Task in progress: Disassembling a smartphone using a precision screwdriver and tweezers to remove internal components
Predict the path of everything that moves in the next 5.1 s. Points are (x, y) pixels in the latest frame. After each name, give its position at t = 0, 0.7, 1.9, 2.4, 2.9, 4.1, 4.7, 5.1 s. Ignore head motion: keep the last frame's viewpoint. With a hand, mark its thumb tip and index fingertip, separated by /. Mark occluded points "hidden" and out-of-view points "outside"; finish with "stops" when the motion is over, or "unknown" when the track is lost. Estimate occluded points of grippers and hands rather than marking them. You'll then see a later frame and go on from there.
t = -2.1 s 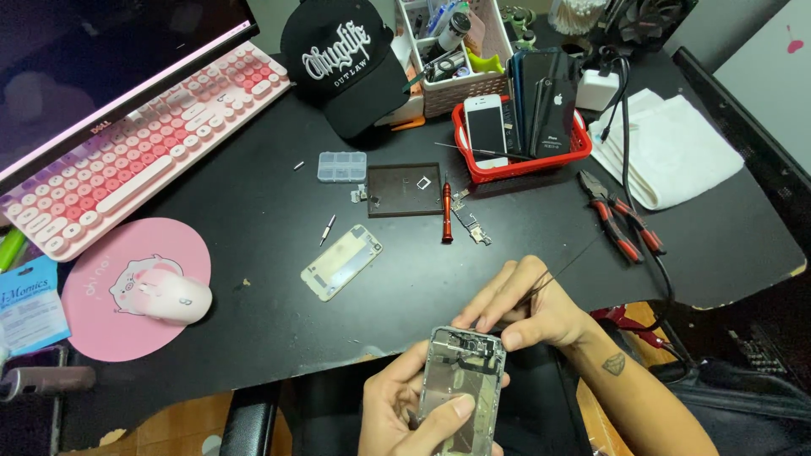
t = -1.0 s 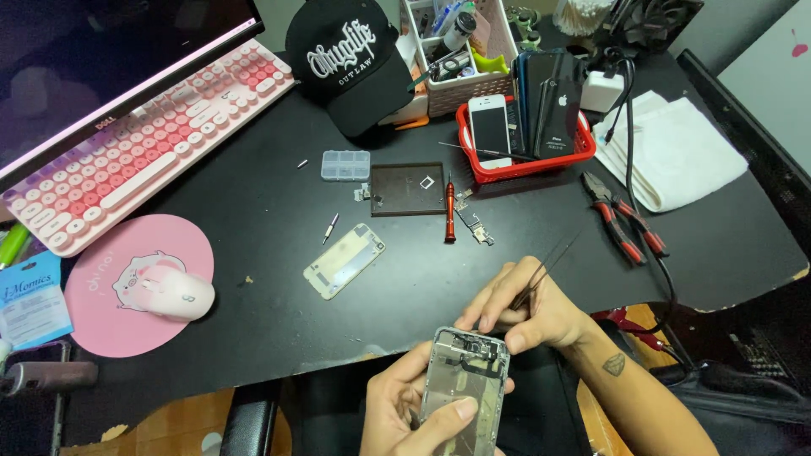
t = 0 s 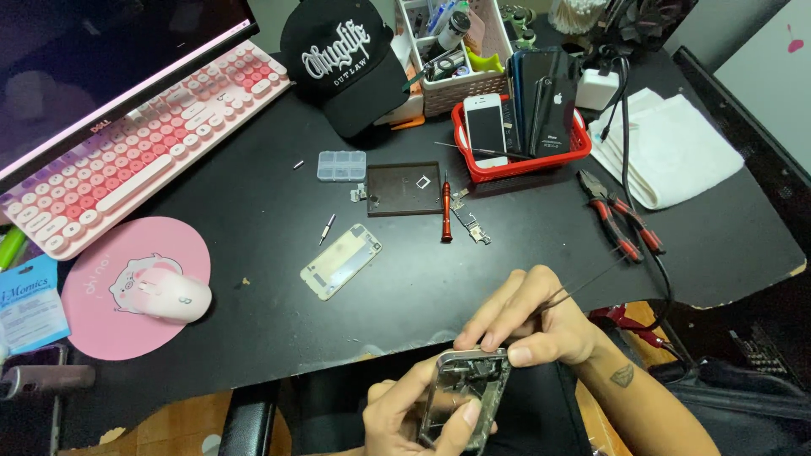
opened smartphone chassis: (464, 404) (464, 407) (446, 352) (450, 360) (453, 365) (389, 261) (403, 269) (410, 258)
metal tweezers: (573, 290) (582, 293) (563, 276) (574, 290) (574, 292) (525, 213) (534, 211) (534, 211)
left hand: (479, 398)/(468, 353) (480, 413)/(481, 353) (394, 342)/(439, 276) (430, 408)/(452, 286) (417, 436)/(455, 288) (402, 267)/(347, 229) (403, 278)/(357, 237) (425, 290)/(416, 234)
right hand: (509, 357)/(484, 347) (516, 366)/(482, 352) (487, 323)/(476, 289) (490, 331)/(474, 304) (493, 331)/(472, 302) (521, 216)/(525, 217) (458, 245)/(445, 241) (456, 240)/(446, 237)

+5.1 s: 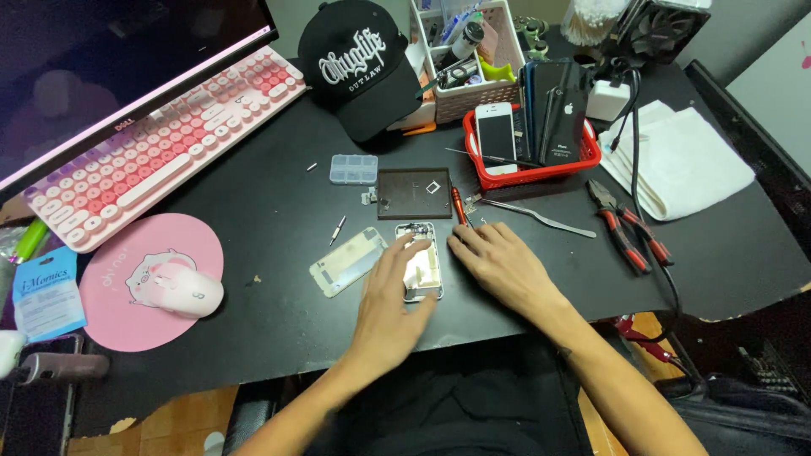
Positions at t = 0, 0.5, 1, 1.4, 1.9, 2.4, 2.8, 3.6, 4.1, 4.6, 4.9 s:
opened smartphone chassis: (419, 262) (425, 262) (428, 266) (422, 283) (430, 294) stops
red precision screwdriver: (460, 213) (485, 203) (501, 247) (489, 234) (475, 238) (468, 242) (465, 246) (459, 254) (464, 252) (464, 250) (467, 246)
left hand: (433, 294)/(425, 239) (457, 322)/(437, 261) (413, 312)/(448, 247) (442, 307)/(448, 246) (457, 311)/(436, 273) stops
right hand: (464, 246)/(455, 243) (496, 222)/(491, 206) (484, 242)/(475, 230) (481, 248)/(477, 205) (468, 245)/(472, 211) (465, 246)/(465, 219) (462, 249)/(461, 223) (455, 264)/(450, 233) (452, 264)/(456, 231) (452, 263)/(452, 229) (453, 260)/(459, 220)

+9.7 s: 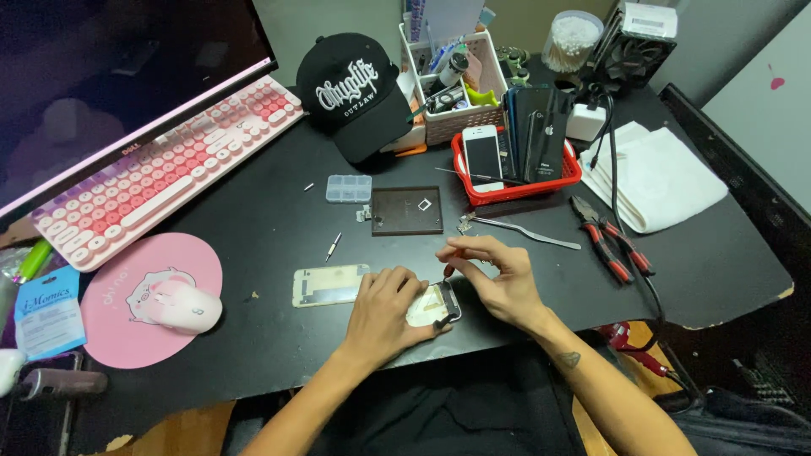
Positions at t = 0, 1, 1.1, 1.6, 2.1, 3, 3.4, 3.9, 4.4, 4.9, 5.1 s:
red precision screwdriver: (451, 263) (453, 262) (452, 261) (455, 257) (454, 269) (464, 274) (462, 276) stops
left hand: (446, 324)/(423, 292) (449, 326)/(423, 292) (448, 325)/(423, 291) (447, 324)/(424, 289) (447, 328)/(426, 292) (450, 333)/(453, 310) stops
right hand: (451, 263)/(445, 243) (448, 252)/(440, 233) (443, 259)/(443, 237) (441, 257)/(443, 233) (454, 264)/(452, 261) (453, 275)/(449, 260) (446, 286)/(444, 261) (452, 271)/(445, 259) (469, 284)/(449, 273) (466, 292)/(454, 276) (457, 278)/(464, 280)

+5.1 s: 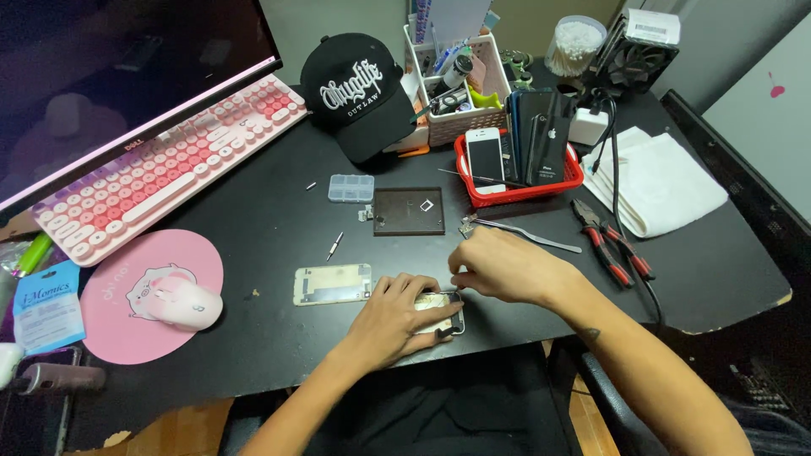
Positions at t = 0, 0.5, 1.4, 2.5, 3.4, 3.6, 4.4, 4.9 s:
metal tweezers: (527, 236) (527, 236) (527, 236) (526, 226) (475, 283) (475, 285) (465, 282) (456, 280)
red precision screwdriver: (461, 281) (466, 273) (484, 267) (472, 288) stops
left hand: (451, 335)/(455, 311) (446, 325)/(448, 300) (444, 318)/(443, 292) (438, 316)/(440, 290) (439, 320)/(434, 286) stops
right hand: (459, 279)/(465, 281) (466, 272)/(471, 274) (494, 264)/(500, 275) (531, 231)/(535, 228) (494, 288)/(496, 285) (488, 292)/(493, 288) (492, 283)/(487, 287) (478, 286)/(479, 289)

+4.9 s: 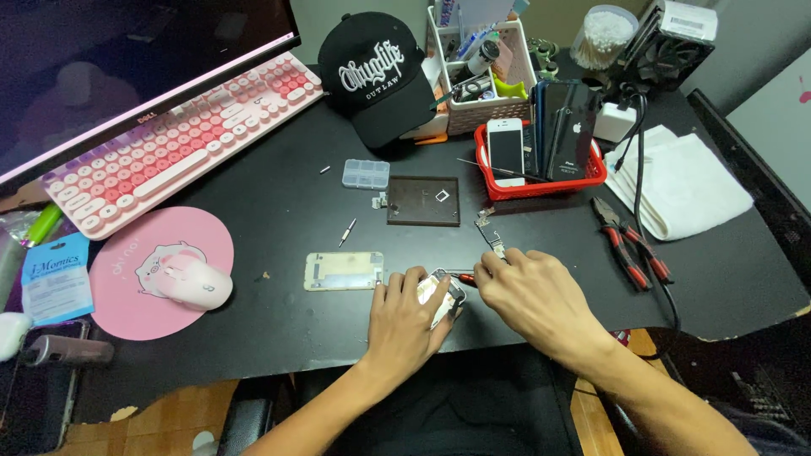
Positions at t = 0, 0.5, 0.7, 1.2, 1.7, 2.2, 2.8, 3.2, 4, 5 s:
metal tweezers: (474, 274) (468, 272) (465, 270) (464, 284) (468, 282) (467, 272) (474, 261) (482, 262) (482, 266) (505, 269)
right hand: (494, 280)/(495, 284) (502, 274)/(498, 285) (497, 272)/(495, 286) (484, 290)/(487, 307) (500, 284)/(498, 306) (495, 283)/(489, 285) (495, 253)/(503, 271) (496, 255)/(508, 269) (504, 259)/(503, 276) (488, 287)/(502, 270)

